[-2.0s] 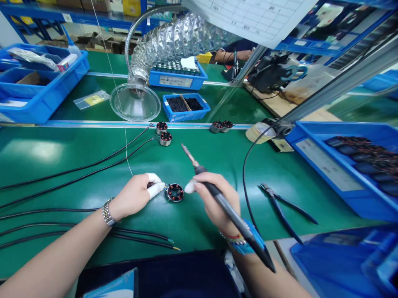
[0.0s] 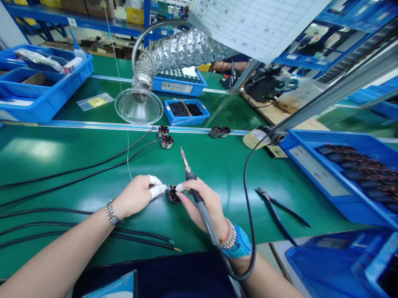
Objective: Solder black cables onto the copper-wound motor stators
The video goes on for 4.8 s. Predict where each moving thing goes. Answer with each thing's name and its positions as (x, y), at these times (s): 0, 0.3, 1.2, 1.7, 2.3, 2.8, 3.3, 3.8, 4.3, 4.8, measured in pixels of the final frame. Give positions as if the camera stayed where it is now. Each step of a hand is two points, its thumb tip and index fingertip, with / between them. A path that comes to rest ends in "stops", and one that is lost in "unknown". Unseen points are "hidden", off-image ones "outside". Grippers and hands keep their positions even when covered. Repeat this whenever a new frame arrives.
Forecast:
soldering iron: (200, 203) (189, 207) (209, 204) (244, 209) (239, 208) (238, 208) (251, 210) (253, 211) (201, 207) (209, 201)
copper-wound motor stator: (174, 195) (174, 193) (175, 190) (175, 190) (175, 190) (175, 190) (175, 190) (175, 190) (175, 190) (186, 208)
black cable: (68, 210) (69, 210) (72, 211) (76, 211) (76, 210) (77, 210) (78, 211) (78, 210) (77, 211) (73, 212)
thin silver solder wire: (128, 149) (127, 149) (128, 150) (129, 149) (130, 149) (129, 150) (129, 150) (129, 149) (137, 138) (136, 144)
left hand: (169, 188)/(162, 197) (168, 187)/(160, 197) (169, 186)/(162, 196) (169, 187)/(163, 195) (167, 186)/(164, 194) (168, 186)/(164, 194) (167, 187)/(163, 194) (168, 187)/(164, 194) (150, 170)/(155, 166) (161, 185)/(159, 190)
right hand: (179, 195)/(179, 189) (176, 197)/(171, 193) (186, 193)/(186, 182) (209, 199)/(200, 198) (204, 200)/(195, 197) (205, 201)/(197, 198) (215, 200)/(207, 195) (217, 199)/(209, 193) (188, 197)/(183, 192) (186, 194)/(184, 183)

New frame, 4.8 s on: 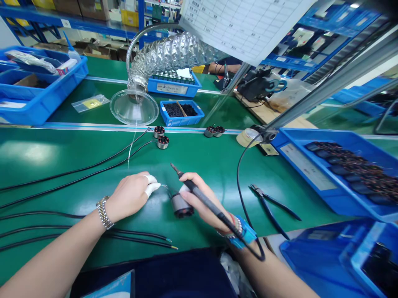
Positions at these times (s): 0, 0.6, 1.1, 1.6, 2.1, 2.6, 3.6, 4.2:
soldering iron: (204, 199) (190, 205) (191, 200) (185, 203) (183, 201) (190, 199) (189, 194) (191, 193)
copper-wound motor stator: (182, 206) (179, 191) (180, 191) (178, 191) (177, 192) (180, 194) (175, 190) (177, 191)
black cable: (68, 214) (71, 213) (73, 213) (71, 214) (72, 215) (73, 214) (76, 211) (77, 211)
thin silver solder wire: (132, 145) (131, 150) (129, 152) (128, 152) (127, 152) (129, 153) stops
left hand: (157, 184)/(155, 190) (164, 192)/(161, 198) (170, 190)/(164, 199) (166, 191)/(164, 196) stops
right hand: (182, 193)/(180, 182) (181, 200)/(177, 194) (177, 190)/(175, 180) (176, 194)/(170, 191) (173, 194)/(168, 189) (173, 193)/(174, 180) (172, 188)/(169, 183) (172, 190)/(171, 179)

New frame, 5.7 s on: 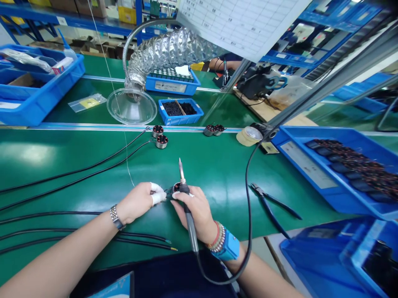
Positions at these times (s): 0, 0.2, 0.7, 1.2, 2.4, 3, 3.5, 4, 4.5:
soldering iron: (187, 210) (188, 208) (187, 207) (186, 207) (201, 132) (211, 125) (218, 193) (202, 207) (201, 211)
copper-wound motor stator: (178, 191) (178, 191) (178, 191) (177, 191) (165, 152) stops
copper-wound motor stator: (209, 130) (209, 130) (209, 130) (209, 130) (209, 130) (206, 130) (192, 188) (192, 207) (196, 208)
black cable: (70, 213) (71, 213) (72, 214) (72, 214) (71, 191) stops
thin silver solder wire: (127, 155) (126, 155) (125, 154) (126, 154) (107, 130) (114, 139) (123, 139) (133, 144) (144, 145)
left hand: (169, 196)/(160, 204) (168, 196)/(160, 203) (169, 196)/(162, 204) (169, 196)/(161, 205) (144, 174)/(145, 156) (133, 180)/(149, 166) (152, 183)/(152, 177) (176, 190)/(167, 198) (179, 191)/(172, 195)
right hand: (175, 200)/(172, 196) (174, 199)/(174, 195) (175, 198)/(173, 191) (175, 198)/(172, 192) (194, 139)/(193, 128) (206, 131)/(204, 122) (198, 194)/(204, 180) (187, 213)/(192, 196) (189, 215)/(192, 200)

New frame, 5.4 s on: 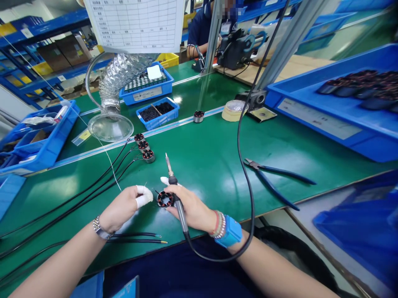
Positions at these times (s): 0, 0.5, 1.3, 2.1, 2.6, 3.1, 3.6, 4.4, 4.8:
soldering iron: (177, 200) (177, 202) (179, 207) (176, 201) (157, 207) (147, 208) (150, 208) (151, 209) (155, 202)
copper-wound motor stator: (165, 199) (164, 200) (160, 202) (151, 202) (143, 202) (140, 204) (141, 201) (143, 203) (142, 200)
black cable: (65, 242) (65, 242) (51, 245) (39, 248) (42, 245) (42, 243) (45, 243) (45, 241) (39, 238)
thin silver solder wire: (109, 159) (111, 168) (121, 175) (99, 168) (101, 168) (104, 167) (99, 168) (96, 168) (109, 164)
left hand: (155, 197)/(152, 202) (160, 203)/(151, 212) (160, 233)/(158, 226) (137, 198)/(140, 198) (133, 195)/(133, 207) (134, 201)/(139, 206) (129, 192)/(138, 194) (128, 191)/(137, 192) (131, 206)/(139, 210)
right hand: (169, 208)/(164, 194) (168, 207)/(164, 194) (166, 208)/(165, 192) (163, 204)/(162, 192) (150, 205)/(141, 199) (142, 208)/(131, 202) (144, 205)/(133, 199) (144, 206)/(137, 195) (139, 203)/(137, 189)

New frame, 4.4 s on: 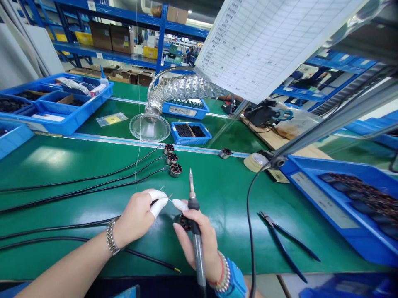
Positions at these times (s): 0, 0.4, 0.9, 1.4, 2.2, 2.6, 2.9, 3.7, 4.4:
soldering iron: (197, 233) (207, 228) (209, 229) (210, 226) (207, 228) (202, 224) (202, 220) (213, 224) (197, 215)
black cable: (73, 225) (76, 221) (73, 223) (78, 226) (73, 234) (75, 235) (79, 234) (88, 222) (88, 220)
thin silver solder wire: (137, 161) (155, 164) (155, 164) (144, 155) (149, 165) (151, 164) (152, 164) (160, 156) (155, 160)
left hand: (167, 200)/(170, 204) (173, 220)/(174, 226) (174, 224)/(173, 232) (164, 200)/(166, 202) (175, 222)/(170, 230) (170, 215)/(168, 222) (171, 213)/(168, 220) (174, 203)/(168, 208) (172, 205)/(168, 210)
right hand: (181, 224)/(185, 212) (180, 219)/(186, 205) (181, 222)/(186, 210) (182, 216)/(194, 205) (179, 223)/(188, 211) (177, 218)/(184, 206) (177, 215)/(184, 202) (189, 219)/(192, 205) (181, 209)/(180, 198)

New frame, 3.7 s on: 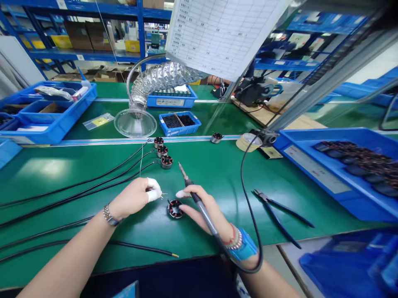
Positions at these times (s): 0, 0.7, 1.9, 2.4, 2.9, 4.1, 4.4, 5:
soldering iron: (201, 207) (185, 201) (229, 200) (226, 198) (227, 199) (213, 209) (185, 211) (184, 205)
black cable: (70, 223) (72, 223) (82, 217) (82, 216) (83, 216) (83, 220) (79, 228) (76, 228)
thin silver solder wire: (142, 151) (139, 155) (142, 158) (142, 158) (142, 158) (140, 158) (137, 159) (136, 159)
right hand: (179, 206)/(180, 192) (170, 198)/(167, 188) (200, 198)/(196, 196) (197, 197)/(194, 196) (197, 197)/(194, 197) (190, 198)/(187, 191) (174, 203)/(166, 199) (167, 205)/(167, 191)

